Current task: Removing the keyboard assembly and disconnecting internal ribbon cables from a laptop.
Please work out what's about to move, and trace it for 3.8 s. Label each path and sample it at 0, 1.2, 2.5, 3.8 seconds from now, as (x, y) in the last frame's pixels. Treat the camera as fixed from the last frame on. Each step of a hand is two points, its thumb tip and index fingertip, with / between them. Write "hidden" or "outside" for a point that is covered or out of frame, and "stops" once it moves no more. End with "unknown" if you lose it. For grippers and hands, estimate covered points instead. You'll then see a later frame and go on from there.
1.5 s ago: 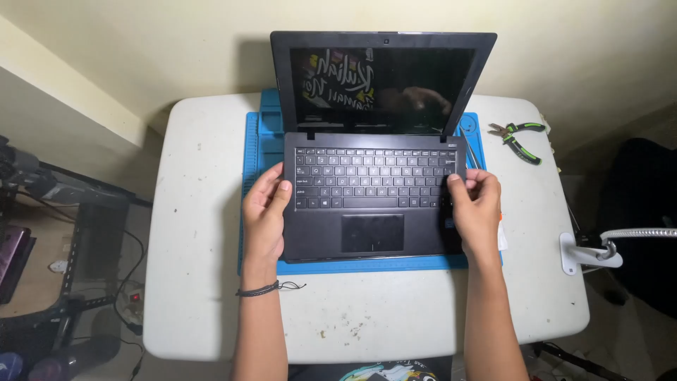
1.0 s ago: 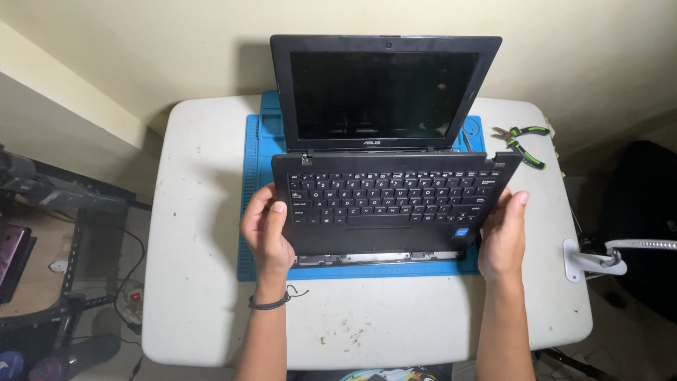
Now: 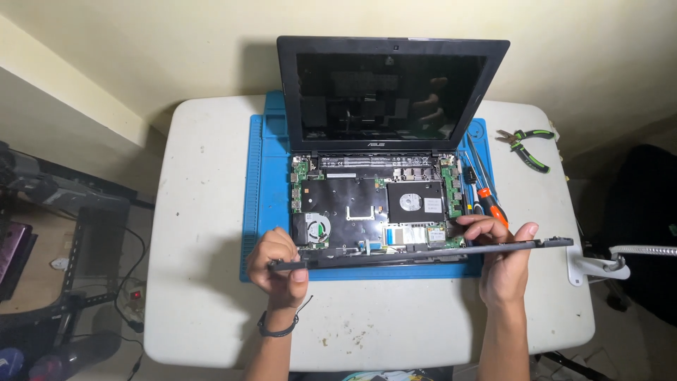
black laptop keyboard assembly: (407, 254) (406, 284) (415, 303) (414, 304)
left hand: (306, 270)/(293, 266) (296, 320)/(288, 281) (303, 269)/(296, 289) (282, 250)/(286, 263)
right hand: (538, 228)/(465, 237) (502, 231)/(470, 249) (382, 244)/(380, 232) (386, 245)/(387, 238)

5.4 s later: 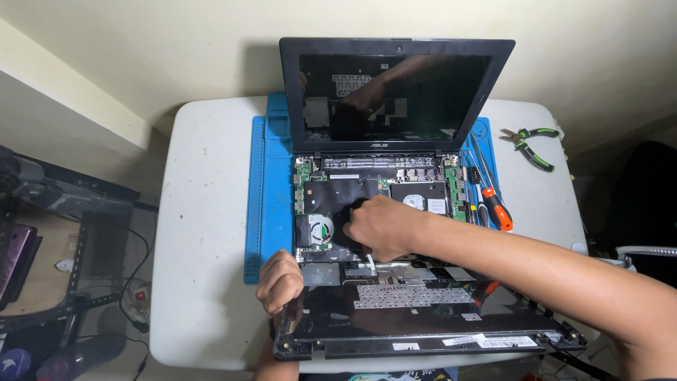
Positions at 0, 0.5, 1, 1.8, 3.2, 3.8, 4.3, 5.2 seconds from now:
black laptop keyboard assembly: (419, 308) (417, 308) (416, 307) (417, 308) (418, 263) (446, 265) (455, 245) (396, 245)
left hand: (262, 259)/(266, 270) (266, 260)/(269, 271) (266, 263)/(269, 275) (263, 267)/(265, 277) (278, 264)/(275, 271) (358, 327)/(344, 314) (423, 362)/(385, 325) (410, 274)/(412, 251)
right hand: (370, 246)/(372, 239) (378, 250)/(365, 248) (375, 250)/(378, 254) (392, 252)/(374, 257) (521, 209)/(467, 222) (554, 196)/(489, 176) (534, 220)/(509, 195) (463, 202)/(442, 195)

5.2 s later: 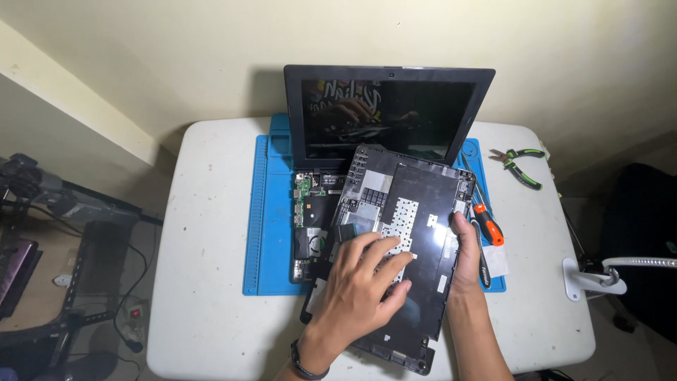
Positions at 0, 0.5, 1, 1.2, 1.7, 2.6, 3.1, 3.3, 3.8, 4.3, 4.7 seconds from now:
black laptop keyboard assembly: (394, 254) (414, 255) (399, 254) (384, 236) (374, 237) (319, 250) (292, 253) (279, 255) (313, 255) (315, 247) (276, 254)
left hand: (406, 281)/(408, 258) (381, 258)/(368, 240) (353, 241)/(330, 206) (339, 238)/(324, 211) (349, 246)/(331, 211) (355, 261)/(347, 226) (332, 254)/(323, 222) (327, 254)/(328, 223) (361, 268)/(355, 230) (363, 263)/(357, 231) (329, 250)/(327, 221)
right hand: (457, 214)/(437, 208) (479, 215)/(462, 204) (470, 205)/(456, 204) (449, 230)/(448, 216) (428, 251)/(437, 220) (373, 252)/(377, 222) (345, 252)/(346, 222) (329, 252)/(326, 221) (367, 257)/(364, 225) (369, 247)/(365, 219) (329, 253)/(334, 221)

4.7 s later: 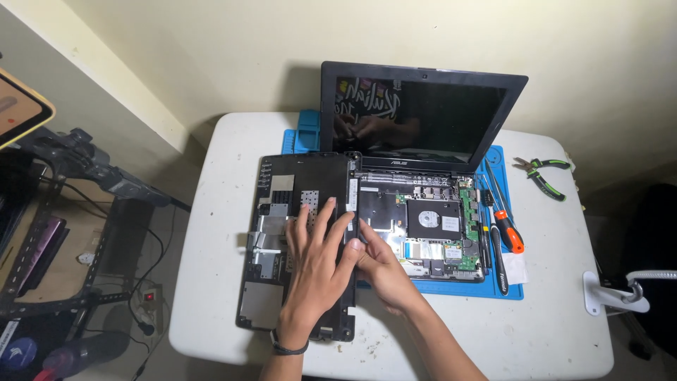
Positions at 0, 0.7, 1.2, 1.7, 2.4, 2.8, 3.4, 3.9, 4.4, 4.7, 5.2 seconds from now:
black laptop keyboard assembly: (300, 243) (285, 247) (286, 246) (275, 248) (266, 248) (254, 239) stops
left hand: (354, 242)/(353, 215) (351, 254)/(339, 218) (343, 256)/(343, 231) (331, 252)/(332, 229) (323, 252)/(324, 229) (311, 244)/(314, 222) (328, 238)/(321, 226) (348, 233)/(332, 241) (404, 283)/(398, 245) (399, 276)/(391, 271) (399, 275)/(397, 265)
right hand: (351, 246)/(355, 217) (359, 257)/(348, 236) (385, 279)/(396, 276) (381, 279)/(399, 277) (381, 278)/(403, 279) (375, 278)/(402, 276) (373, 279)/(399, 278) (402, 264)/(412, 266) (467, 244)/(462, 233) (465, 254)/(454, 240) (488, 251)/(488, 232)

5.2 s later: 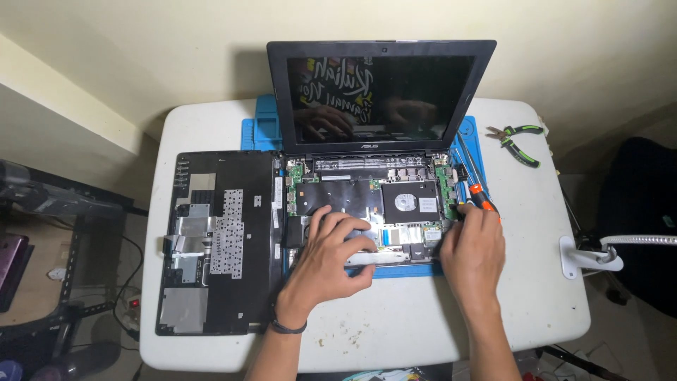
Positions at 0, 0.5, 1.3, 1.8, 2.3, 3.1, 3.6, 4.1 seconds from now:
black precision screwdriver with blue cap: (460, 197) (459, 203) (481, 214) (429, 199) (410, 185) (383, 163) (350, 116) (351, 124)
left hand: (373, 265)/(371, 255) (363, 249)/(369, 241) (359, 233)/(361, 211) (357, 232)/(360, 221) stops
right hand: (463, 229)/(463, 210) (466, 225)/(471, 220) (511, 236)/(509, 223) (481, 204)/(482, 202) (452, 182)/(450, 181) (423, 153)/(415, 161) (390, 120)/(377, 89) (383, 118)/(368, 94)

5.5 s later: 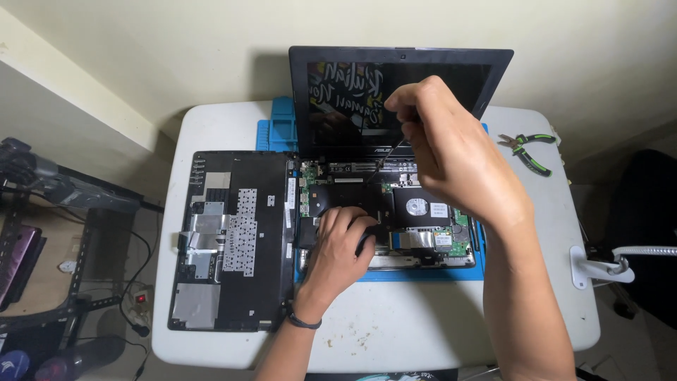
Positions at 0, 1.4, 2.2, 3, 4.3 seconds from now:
black precision screwdriver with blue cap: (400, 143) (479, 204) (441, 209) (415, 212) (417, 215)
left hand: (370, 235)/(374, 225) (353, 214)/(359, 198) (373, 220)/(367, 192) (349, 199)/(358, 185) (354, 206)/(362, 185)
right hand: (424, 128)/(397, 109) (502, 194)/(529, 195) (456, 201)/(473, 192) (406, 187)/(401, 176) (419, 177)/(400, 171)

